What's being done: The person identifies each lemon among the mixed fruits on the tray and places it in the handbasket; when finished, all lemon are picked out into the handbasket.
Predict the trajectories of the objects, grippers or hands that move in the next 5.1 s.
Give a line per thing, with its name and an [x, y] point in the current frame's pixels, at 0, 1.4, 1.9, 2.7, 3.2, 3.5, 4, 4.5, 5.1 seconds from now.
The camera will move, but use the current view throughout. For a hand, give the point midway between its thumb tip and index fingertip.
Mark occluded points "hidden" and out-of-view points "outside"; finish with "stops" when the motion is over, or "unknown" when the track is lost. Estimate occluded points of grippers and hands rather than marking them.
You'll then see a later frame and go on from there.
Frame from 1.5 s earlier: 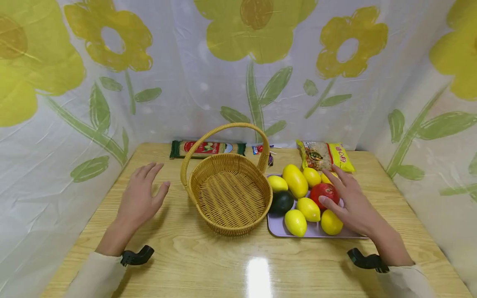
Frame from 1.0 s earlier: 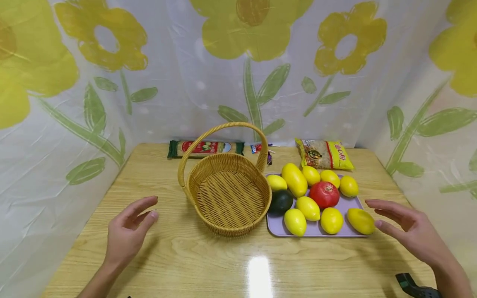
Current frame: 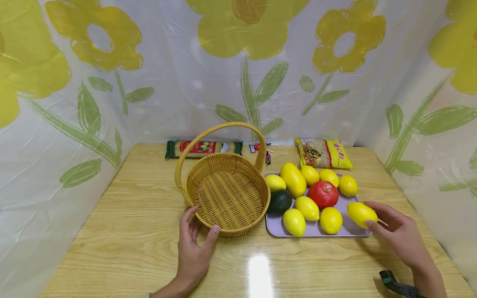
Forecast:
yellow lemon: [361, 214] [226, 217] [222, 200] stops
yellow lemon: [348, 185] [348, 185] [348, 185] [348, 185] [348, 186] [349, 170] [284, 186] [245, 213] [227, 221]
right hand: [356, 212] [225, 212] [305, 169] [348, 181] [338, 181] [342, 169] [280, 184] [238, 210] [300, 173]

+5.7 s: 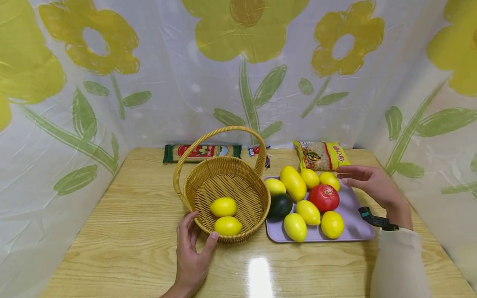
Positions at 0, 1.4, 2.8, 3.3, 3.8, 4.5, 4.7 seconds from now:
yellow lemon: [329, 180] [306, 175] [235, 223] stops
yellow lemon: [332, 224] [332, 224] [332, 224] [341, 229] [328, 228] [329, 226] [332, 225]
right hand: [332, 176] [301, 173] [310, 212] [331, 223] [331, 225] [320, 223] [322, 221]

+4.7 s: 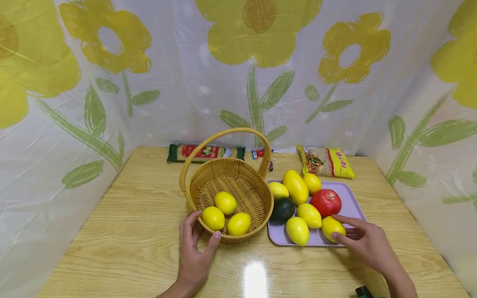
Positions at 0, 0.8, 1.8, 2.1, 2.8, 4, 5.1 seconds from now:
yellow lemon: [333, 229] [305, 211] [231, 224] [214, 209] stops
yellow lemon: [312, 184] [312, 184] [312, 184] [312, 184] [312, 183] [252, 216] [232, 219]
right hand: [324, 225] [300, 209] [228, 216] [260, 189] [304, 174] [244, 212] [277, 207]

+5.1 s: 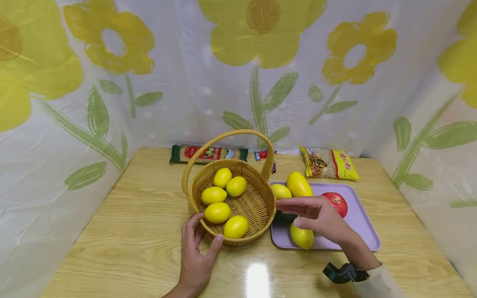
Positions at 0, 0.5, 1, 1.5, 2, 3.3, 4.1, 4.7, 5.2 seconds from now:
yellow lemon: [314, 219] [314, 219] [311, 217] [316, 212] [272, 212] [248, 223] stops
yellow lemon: [301, 236] [301, 236] [301, 236] [301, 236] [301, 236] [301, 236] [307, 233] [267, 208] [250, 203]
right hand: [280, 210] [321, 215] [305, 217] [310, 210] [265, 209] [308, 217] [296, 227] [257, 207] [243, 199]

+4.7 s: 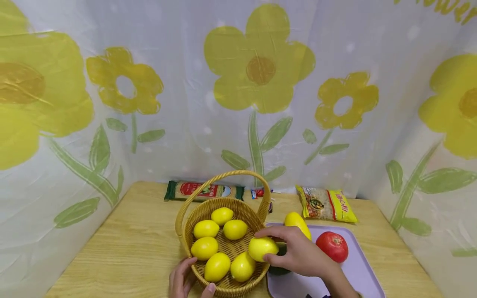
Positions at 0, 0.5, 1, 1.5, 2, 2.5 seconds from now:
yellow lemon: [263, 248] [246, 242] stops
yellow lemon: [277, 233] [277, 233] [277, 233] [277, 235] [287, 223] [259, 245]
right hand: [253, 246] [238, 237] [276, 213] [266, 233] [276, 220] [249, 240]

